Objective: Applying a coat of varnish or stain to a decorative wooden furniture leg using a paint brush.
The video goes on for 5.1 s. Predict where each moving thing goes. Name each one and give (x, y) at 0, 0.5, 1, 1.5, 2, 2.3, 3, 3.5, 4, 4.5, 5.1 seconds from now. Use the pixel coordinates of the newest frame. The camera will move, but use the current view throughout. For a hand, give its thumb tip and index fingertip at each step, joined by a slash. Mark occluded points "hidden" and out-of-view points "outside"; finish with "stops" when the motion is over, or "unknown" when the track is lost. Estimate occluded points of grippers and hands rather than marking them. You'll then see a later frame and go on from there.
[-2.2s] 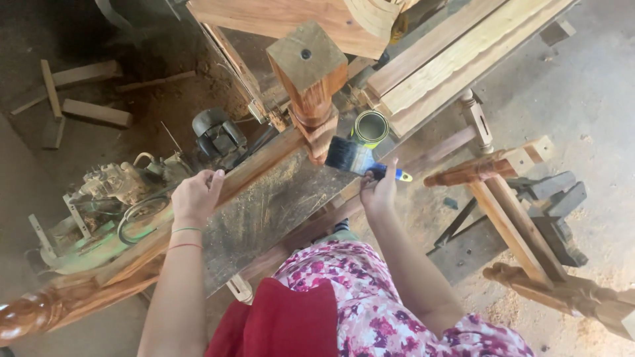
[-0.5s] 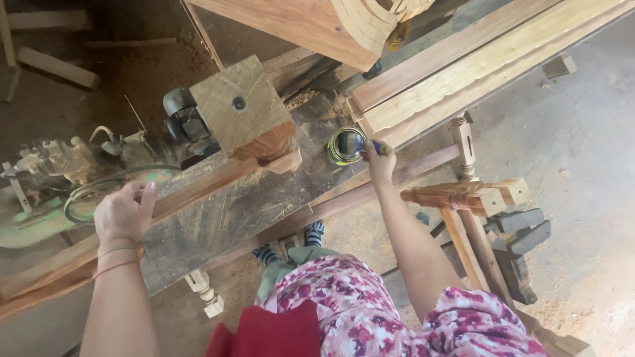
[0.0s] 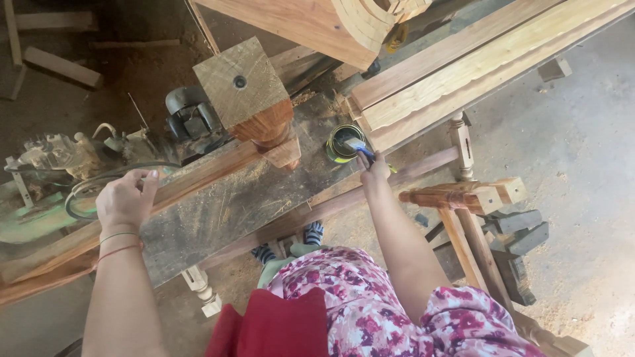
blue-handled paint brush: (360, 148) (354, 149) (319, 191) (301, 196) (291, 169) (289, 166) (295, 174) (306, 187) (299, 176) (305, 177) (274, 190)
wooden frame with turned legs: (268, 131) (265, 126) (261, 111) (263, 102) (267, 105) (268, 108) (267, 110) (268, 109) (273, 112) stops
right hand: (379, 150)/(374, 151) (383, 157)/(371, 158) (329, 205)/(331, 197) (300, 230)/(301, 226) (299, 188)/(301, 186) (297, 181)/(298, 184) (302, 186)/(305, 191) (311, 200)/(316, 204) (306, 191)/(310, 191) (314, 204)/(316, 204) (277, 203)/(272, 214)

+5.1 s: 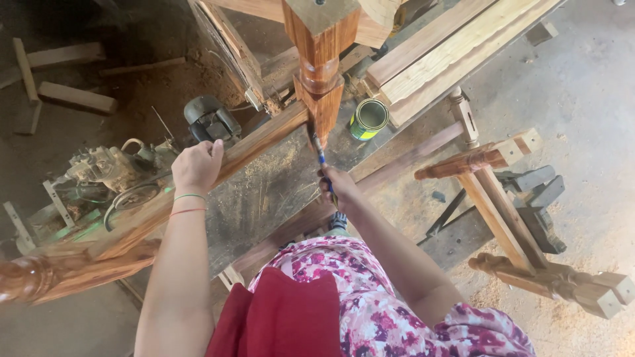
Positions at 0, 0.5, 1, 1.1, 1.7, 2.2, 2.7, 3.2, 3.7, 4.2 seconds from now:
blue-handled paint brush: (319, 154) (335, 136) (336, 138) (336, 144) (339, 145) (345, 160) (353, 119) (389, 105) (364, 95) (355, 83)
wooden frame with turned legs: (319, 75) (323, 77) (324, 79) (326, 78) (325, 79) (322, 80) (317, 79) (307, 89) (286, 102) (288, 103)
left hand: (218, 141)/(216, 152) (223, 142)/(220, 153) (222, 142)/(219, 154) (222, 143)/(219, 153) (222, 142)/(218, 152) (221, 143)/(216, 154) (221, 137)/(217, 148) (222, 134)/(215, 141) (207, 142)/(193, 146) (213, 141)/(191, 143)
right hand: (324, 166)/(320, 177) (334, 161)/(326, 169) (333, 159)/(334, 160) (335, 165)/(339, 161) (340, 169)/(347, 156) (346, 170)/(348, 175) (362, 136)/(358, 144) (401, 115)/(395, 114) (376, 92)/(373, 94) (359, 81)/(358, 77)

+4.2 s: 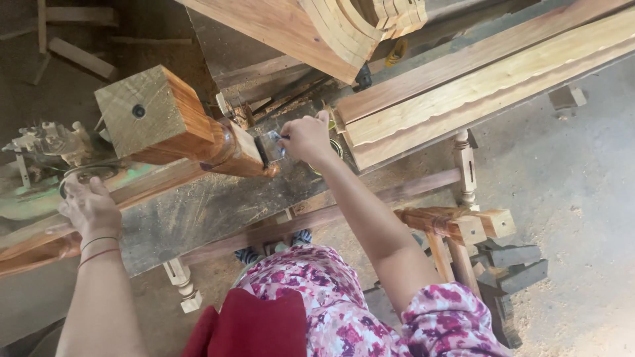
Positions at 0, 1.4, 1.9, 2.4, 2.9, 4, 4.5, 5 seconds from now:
blue-handled paint brush: (277, 145) (284, 135) (276, 139) (287, 152) (289, 125) (284, 162) (292, 149) (289, 157)
right hand: (281, 144)/(284, 138) (292, 136)/(291, 137) (288, 136)/(287, 139) (295, 150)/(299, 153) (298, 125)/(300, 129) (295, 158)/(297, 160) (303, 152)/(303, 150) (303, 163)/(307, 158)

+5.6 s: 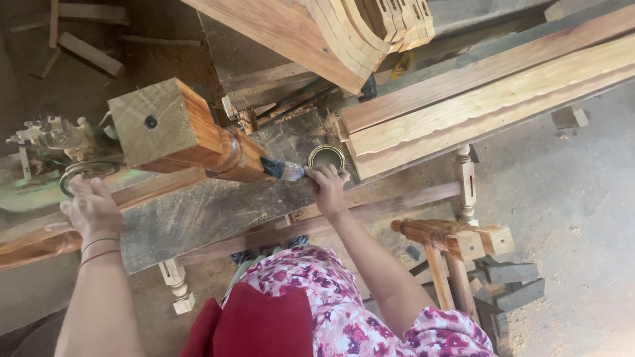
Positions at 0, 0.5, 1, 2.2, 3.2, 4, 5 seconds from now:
blue-handled paint brush: (291, 172) (288, 166) (279, 136) (299, 142) (288, 148) (297, 156) (275, 108)
wooden frame with turned legs: (224, 151) (225, 152) (224, 154) (230, 151) (226, 147) (227, 150) (244, 134)
left hand: (97, 181)/(80, 178) (97, 181)/(80, 178) (97, 182)/(79, 179) (99, 181)/(80, 176) (95, 180)/(77, 176) (97, 180)/(81, 175) (112, 172)/(96, 166)
right hand: (309, 176)/(306, 168) (302, 169)/(302, 164) (297, 136)/(296, 133) (305, 142)/(311, 144) (298, 142)/(303, 142) (305, 157)/(305, 154) (292, 112)/(297, 113)

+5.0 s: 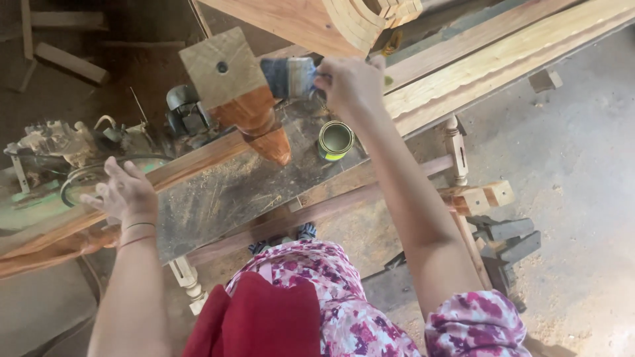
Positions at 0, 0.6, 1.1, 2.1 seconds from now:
blue-handled paint brush: (303, 78) (316, 165) (358, 143) (293, 147)
wooden frame with turned legs: (255, 119) (264, 116) (266, 120) (268, 120)
left hand: (130, 164)/(112, 159) (131, 168)/(109, 156) (152, 169)/(128, 156) (153, 175)/(146, 168)
right hand: (319, 80)/(323, 82) (328, 187)/(331, 176) (372, 162)/(361, 149) (307, 155)/(315, 140)

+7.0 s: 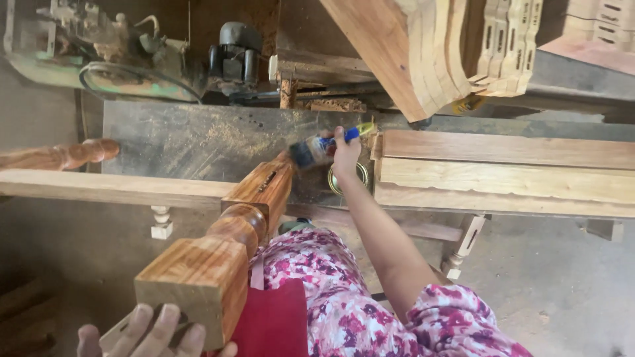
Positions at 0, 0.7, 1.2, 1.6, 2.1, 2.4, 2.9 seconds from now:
blue-handled paint brush: (323, 146) (338, 156) (336, 175) (340, 180) (377, 197) (377, 174) (375, 171)
wooden frame with turned legs: (240, 224) (280, 223) (259, 231) (232, 242) (234, 265) (257, 259) (263, 260)
left hand: (226, 344)/(197, 323) (238, 340)/(226, 226) (248, 270)/(242, 165) (221, 278)/(234, 173) (217, 296)/(236, 189) (225, 302)/(259, 182) (205, 309)/(256, 180)
right hand: (338, 127)/(335, 133) (370, 150)/(359, 153) (375, 178)/(367, 176) (373, 203)/(361, 195) (401, 229)/(394, 215) (393, 198)/(387, 190) (395, 201)/(384, 199)

